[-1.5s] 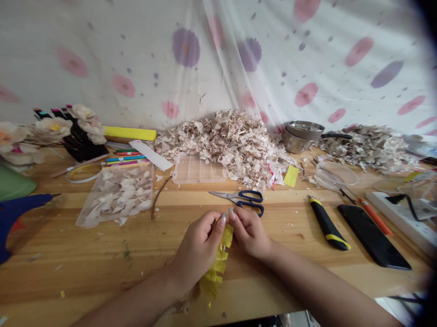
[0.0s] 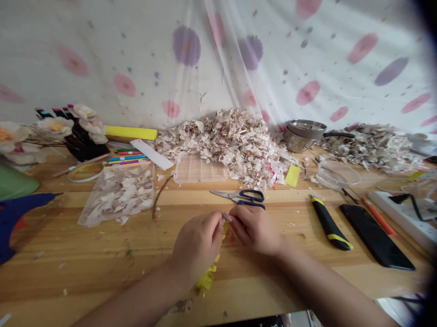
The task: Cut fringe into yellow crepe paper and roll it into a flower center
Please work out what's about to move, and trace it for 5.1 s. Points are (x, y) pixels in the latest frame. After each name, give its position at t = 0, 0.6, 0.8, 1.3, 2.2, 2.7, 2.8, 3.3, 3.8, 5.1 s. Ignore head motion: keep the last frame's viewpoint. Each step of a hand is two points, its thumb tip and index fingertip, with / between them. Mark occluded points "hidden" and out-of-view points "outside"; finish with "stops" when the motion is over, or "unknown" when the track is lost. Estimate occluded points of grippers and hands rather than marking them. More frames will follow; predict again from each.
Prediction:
yellow fringed crepe paper strip: (211, 269) (218, 263) (216, 257) (216, 255) (216, 255) (220, 257) (222, 256) (217, 256) (218, 256) (225, 253)
left hand: (220, 221)/(220, 229) (225, 219)/(226, 226) (222, 215)/(223, 224) (220, 211)/(224, 215) (227, 212)/(225, 222) (223, 209)/(227, 214) (222, 209)/(228, 212) (222, 211)/(225, 223) (223, 212)/(225, 224) (225, 222)/(229, 224)
right hand: (229, 218)/(231, 225) (228, 209)/(236, 230) (242, 209)/(239, 224) (228, 219)/(227, 221) (230, 229)/(222, 212) (227, 223)/(221, 209) (226, 222)/(220, 208) (228, 223)/(225, 215) (230, 223)/(226, 218) (228, 211)/(236, 226)

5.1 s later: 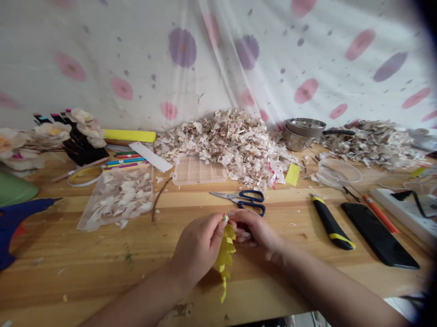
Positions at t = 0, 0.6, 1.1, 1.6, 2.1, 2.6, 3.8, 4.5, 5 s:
yellow fringed crepe paper strip: (225, 255) (217, 269) (194, 267) (173, 266) (174, 271) (222, 267) (216, 258) stops
left hand: (224, 223)/(228, 226) (225, 218)/(225, 231) (226, 221)/(227, 238) (229, 234)/(223, 243) (228, 231)/(225, 247) unknown
right hand: (227, 213)/(236, 228) (231, 235)/(229, 224) (238, 233)/(229, 221) (229, 257)/(211, 233) (231, 239)/(220, 232) (236, 211)/(224, 217) (228, 223)/(225, 216) (227, 219)/(225, 222) (227, 217)/(236, 228)

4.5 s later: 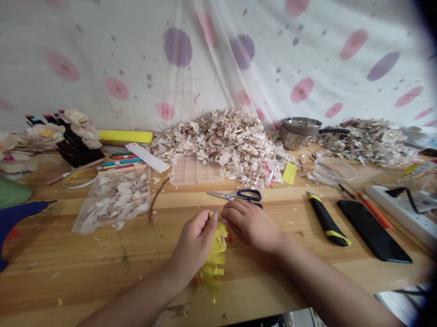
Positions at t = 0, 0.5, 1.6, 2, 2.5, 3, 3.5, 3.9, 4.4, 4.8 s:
yellow fringed crepe paper strip: (214, 258) (217, 257) (212, 259) (213, 258) (252, 242) (239, 231) (222, 214) (210, 206) (211, 204) (205, 194)
left hand: (221, 214)/(222, 223) (220, 221)/(223, 220) (225, 215)/(222, 226) (225, 215)/(222, 229) (228, 228)/(230, 238) (220, 227)/(231, 254) (223, 216)/(220, 237) (218, 219)/(216, 235) (216, 218)/(212, 235) (216, 225)/(214, 237)
right hand: (224, 219)/(222, 221) (223, 217)/(233, 228) (228, 226)/(222, 215) (228, 225)/(217, 222) (227, 211)/(228, 219) (231, 211)/(229, 219) (237, 218)/(230, 214) (221, 239)/(221, 224) (223, 220)/(228, 232) (226, 227)/(232, 238)

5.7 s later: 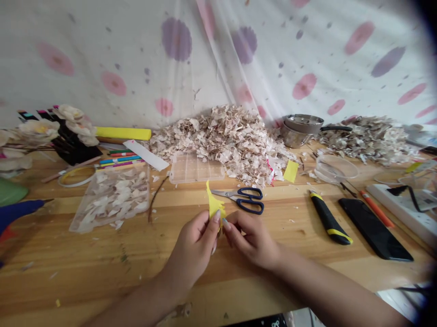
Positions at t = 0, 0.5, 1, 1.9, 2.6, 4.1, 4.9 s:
left hand: (220, 214)/(217, 234) (216, 221)/(213, 238) (224, 216)/(219, 236) (219, 217)/(215, 234) (218, 208)/(216, 227) (219, 217)/(213, 233) (218, 211)/(208, 229)
right hand: (224, 225)/(227, 235) (229, 216)/(232, 233) (225, 229)/(226, 242) (226, 207)/(220, 235) (228, 226)/(228, 222) (226, 228)/(226, 235) (225, 228)/(221, 235)

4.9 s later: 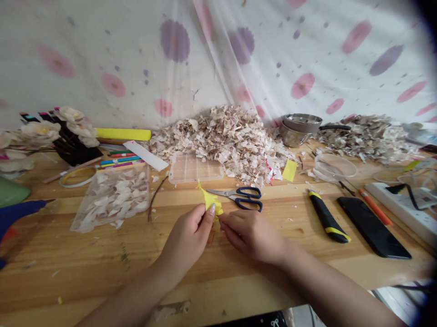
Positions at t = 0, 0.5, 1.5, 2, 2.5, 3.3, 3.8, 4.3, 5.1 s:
yellow fringed crepe paper strip: (210, 200) (209, 196) (213, 199) (208, 205) (210, 198) (224, 214) (217, 192) (211, 203) (215, 215)
left hand: (216, 209)/(207, 227) (210, 211)/(205, 226) (217, 208)/(211, 225) (216, 208)/(211, 225) (214, 206)/(210, 222) (215, 235)/(221, 232) (217, 217)/(214, 229) (218, 209)/(211, 226) (217, 222)/(222, 200)
right hand: (223, 227)/(219, 233) (221, 212)/(218, 242) (217, 217)/(225, 233) (222, 225)/(215, 226) (225, 206)/(216, 237) (219, 226)/(232, 250) (222, 219)/(224, 233) (216, 222)/(219, 234) (226, 215)/(226, 227)

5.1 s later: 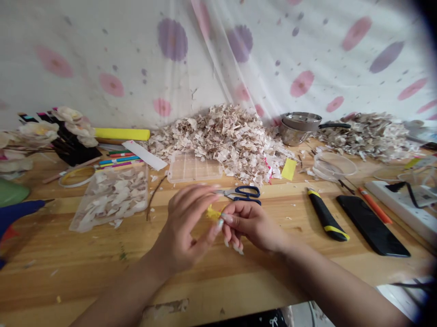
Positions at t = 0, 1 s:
yellow fringed crepe paper strip: (212, 213) (197, 258)
left hand: (215, 221)/(219, 199) (219, 209)/(216, 210)
right hand: (223, 213)/(224, 226) (229, 216)/(219, 217)

